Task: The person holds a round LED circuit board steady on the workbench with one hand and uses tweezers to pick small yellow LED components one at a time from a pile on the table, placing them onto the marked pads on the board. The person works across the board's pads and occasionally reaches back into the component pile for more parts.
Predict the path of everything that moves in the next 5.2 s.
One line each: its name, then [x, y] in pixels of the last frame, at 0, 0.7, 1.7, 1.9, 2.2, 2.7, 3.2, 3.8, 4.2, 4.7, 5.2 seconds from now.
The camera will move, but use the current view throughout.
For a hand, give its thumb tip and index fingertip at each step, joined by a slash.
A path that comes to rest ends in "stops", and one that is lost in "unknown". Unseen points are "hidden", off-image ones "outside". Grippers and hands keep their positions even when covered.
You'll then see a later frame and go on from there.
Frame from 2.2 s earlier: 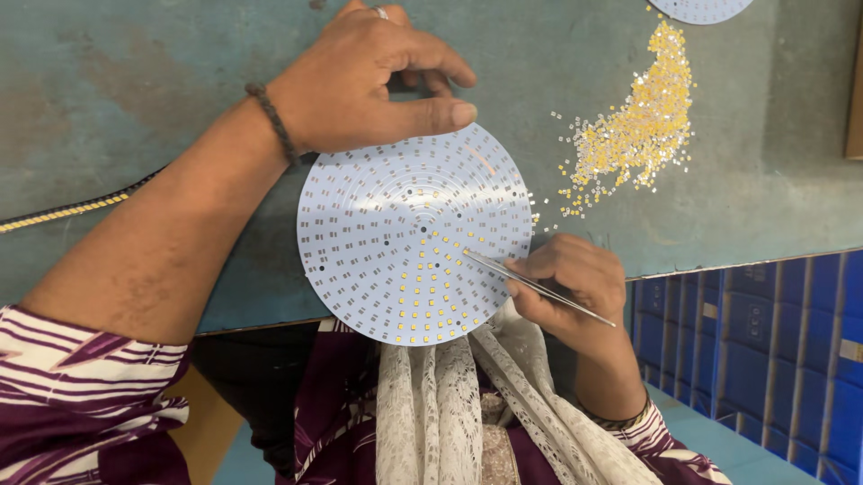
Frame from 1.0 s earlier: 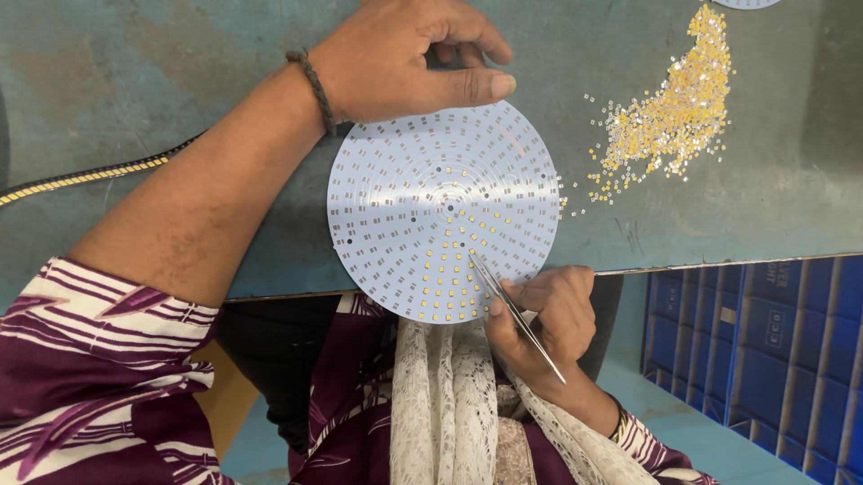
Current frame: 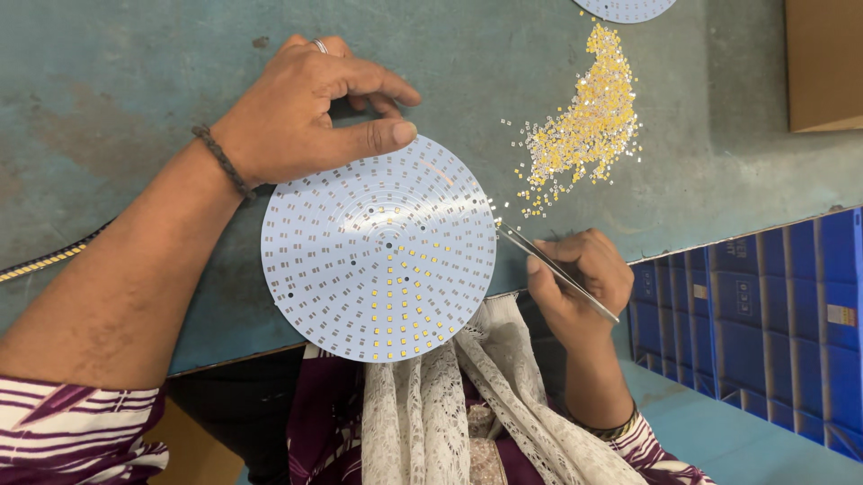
round LED circuit board: [379, 247] [385, 194] [371, 231] [372, 230] [373, 234] [365, 246] [357, 257] [358, 259] [372, 259] [375, 256] [369, 263]
metal tweezers: [558, 272] [570, 225] [561, 250] [560, 250] [560, 247] [557, 263] [516, 301] [616, 240] [595, 275] [572, 267] [537, 305]
small yellow LED chip: hidden hidden hidden hidden hidden [493, 218] [437, 275] hidden hidden hidden hidden
small yellow LED chip: hidden hidden hidden hidden hidden hidden hidden hidden hidden [511, 227] [458, 282]
left hand: [409, 144]/[409, 99] [415, 88]/[412, 47] [399, 129]/[400, 85] [402, 127]/[402, 84] [404, 130]/[403, 88] [396, 144]/[394, 97] [389, 152]/[386, 109] [386, 156]/[387, 111] [401, 160]/[399, 112] stops
right hand: [529, 254]/[548, 258] [543, 207]/[561, 212] [534, 230]/[552, 233] [531, 232]/[552, 236] [534, 230]/[550, 232] [527, 246]/[548, 250] [481, 295]/[498, 288] [582, 214]/[589, 214] [563, 256]/[579, 257] [539, 251]/[562, 251] [502, 300]/[520, 292]

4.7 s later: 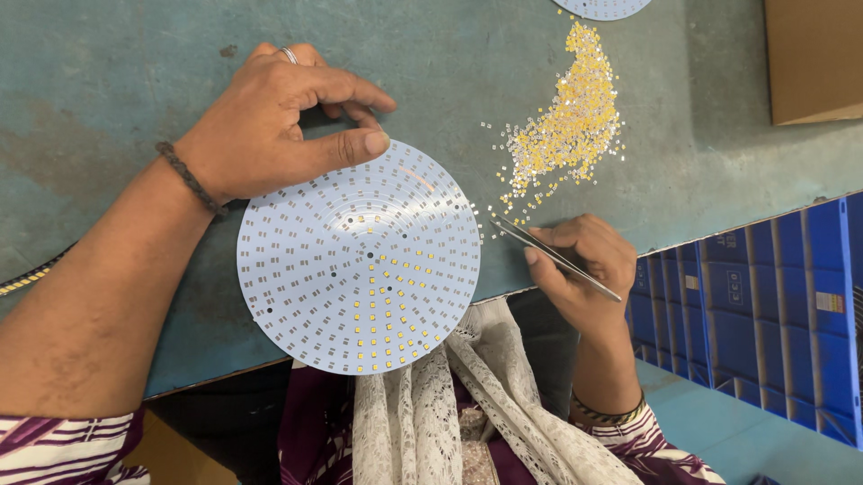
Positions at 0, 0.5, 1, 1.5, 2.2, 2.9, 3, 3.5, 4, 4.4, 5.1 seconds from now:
metal tweezers: [558, 260] [525, 299] [537, 292] [569, 252] [580, 249] [571, 258] [553, 281] [524, 303] [589, 260] [581, 280] [582, 280]
small yellow LED chip: [496, 222] [446, 279] hidden hidden hidden hidden hidden hidden hidden hidden hidden
small yellow LED chip: hidden hidden hidden hidden hidden [503, 218] [481, 251] [447, 283] hidden hidden hidden
small yellow LED chip: hidden hidden hidden hidden hidden hidden hidden hidden [515, 226] [509, 249] hidden
right hand: [525, 245]/[548, 244] [490, 296]/[508, 287] [497, 283]/[512, 274] [542, 238]/[555, 235] [552, 226]/[565, 230] [539, 242]/[553, 244] [514, 266]/[534, 265] [489, 300]/[506, 291] [559, 246]/[573, 244] [545, 263]/[559, 263] [545, 268]/[558, 264]

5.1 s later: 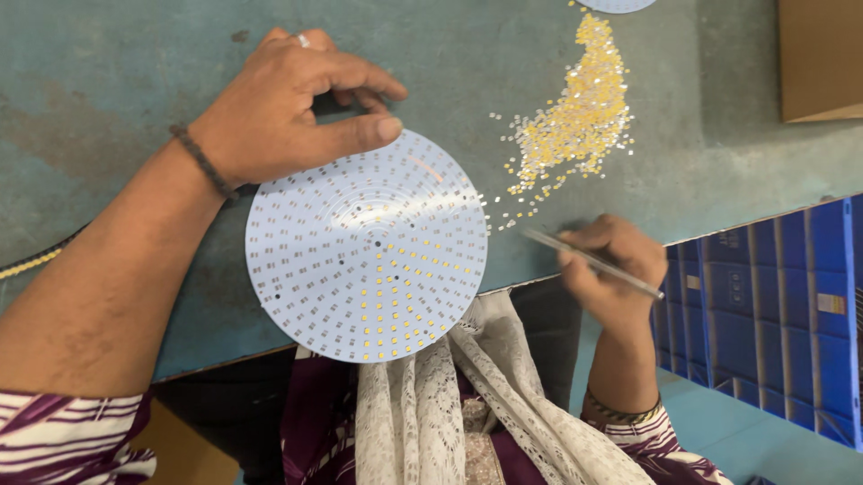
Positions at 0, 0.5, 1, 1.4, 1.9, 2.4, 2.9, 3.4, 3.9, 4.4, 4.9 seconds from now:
metal tweezers: [593, 263] [605, 261] [599, 259] [560, 286] [596, 251] [591, 244] [594, 243] [564, 264] [582, 243] [575, 231] [580, 234]
small yellow LED chip: hidden hidden [530, 224] [484, 262] hidden hidden hidden hidden hidden hidden hidden
small yellow LED chip: hidden hidden hidden hidden hidden [522, 210] [524, 208] [487, 244] hidden hidden hidden
right hand: [557, 250]/[569, 246] [571, 249]/[585, 242] [570, 248]/[589, 246] [521, 283]/[542, 276] [559, 243]/[574, 236] [561, 234]/[580, 231] [563, 231]/[576, 227] [530, 261]/[545, 255] [546, 235]/[558, 233] [545, 220]/[557, 210] [550, 224]/[562, 216]

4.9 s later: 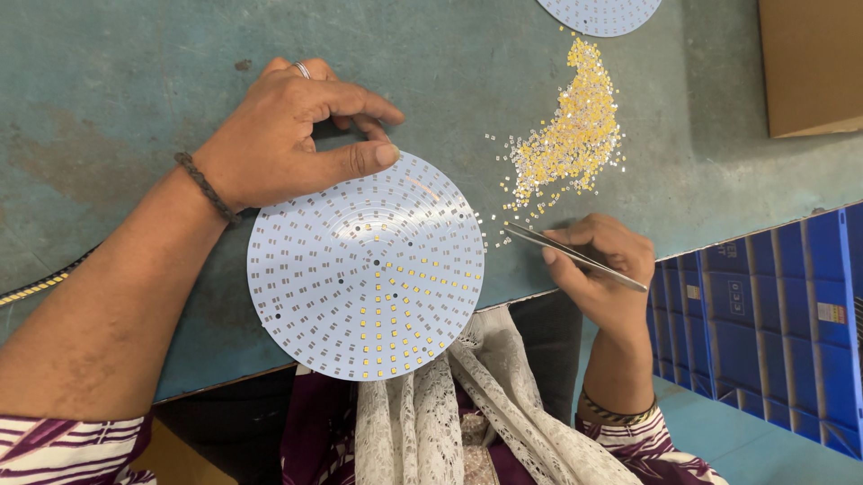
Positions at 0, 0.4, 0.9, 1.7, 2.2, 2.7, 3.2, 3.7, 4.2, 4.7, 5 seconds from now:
metal tweezers: [576, 256] [573, 260] [533, 289] [576, 243] [568, 245] [570, 240] [528, 272] [516, 276] [566, 228] [512, 259] [484, 260]
small yellow LED chip: [506, 225] [500, 230] [455, 270] hidden hidden hidden hidden hidden hidden hidden hidden
small yellow LED chip: hidden hidden hidden hidden hidden [507, 205] [451, 256] [439, 265] hidden hidden hidden
small yellow LED chip: hidden hidden hidden hidden hidden hidden hidden hidden [503, 195] [431, 252] [403, 260]
right hand: [546, 246]/[558, 239] [536, 250]/[548, 243] [500, 284]/[518, 278] [546, 232]/[558, 222] [539, 235]/[551, 228] [538, 231]/[549, 217] [498, 270]/[507, 259] [486, 279]/[494, 264] [535, 215]/[546, 209] [483, 264]/[492, 253] [459, 268]/[460, 250]

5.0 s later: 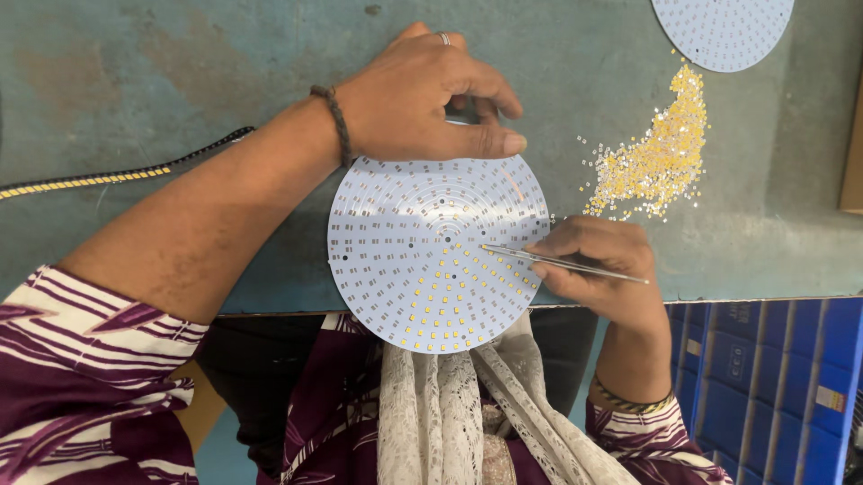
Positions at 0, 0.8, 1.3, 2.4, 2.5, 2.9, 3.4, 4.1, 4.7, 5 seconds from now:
round LED circuit board: [440, 241] [439, 242] [443, 239] [434, 245] [434, 246] [437, 251] [439, 264] stops
metal tweezers: [565, 264] [659, 250] [638, 239] [610, 315] [609, 316] [637, 303] [652, 286] [635, 320] [619, 332] [612, 313]
small yellow LED chip: hidden hidden hidden hidden hidden hidden hidden [574, 266] [550, 286] [527, 287]
left hand: [510, 157]/[505, 122] [505, 160]/[505, 120] [508, 162]/[509, 121] [502, 163]/[501, 123] [503, 164]/[501, 125] [501, 171]/[503, 125] [485, 146]/[481, 116] [478, 142]/[471, 112] [480, 146]/[478, 121] [478, 146]/[478, 123]
right hand: [536, 266]/[542, 249] [626, 223]/[631, 221] [611, 225]/[621, 216] [578, 305]/[595, 305] [576, 306]/[592, 304] [607, 283]/[620, 282] [631, 260]/[642, 256] [608, 301]/[625, 305] [588, 310]/[603, 315] [581, 307]/[592, 300]

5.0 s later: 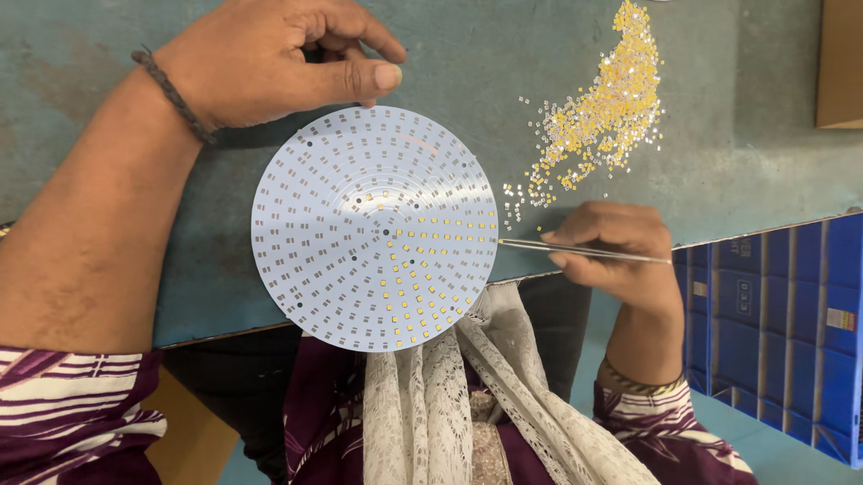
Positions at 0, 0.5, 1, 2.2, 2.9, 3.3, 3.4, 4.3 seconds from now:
metal tweezers: [585, 252] [588, 252] [618, 261] [605, 267] [577, 272] [624, 236] stops
right hand: [551, 252]/[562, 243] [555, 251]/[565, 239] [584, 257]/[602, 250] [571, 260]/[586, 256] [548, 266]/[560, 254] [592, 227]/[604, 217] [594, 224]/[606, 214] [589, 222]/[601, 209]

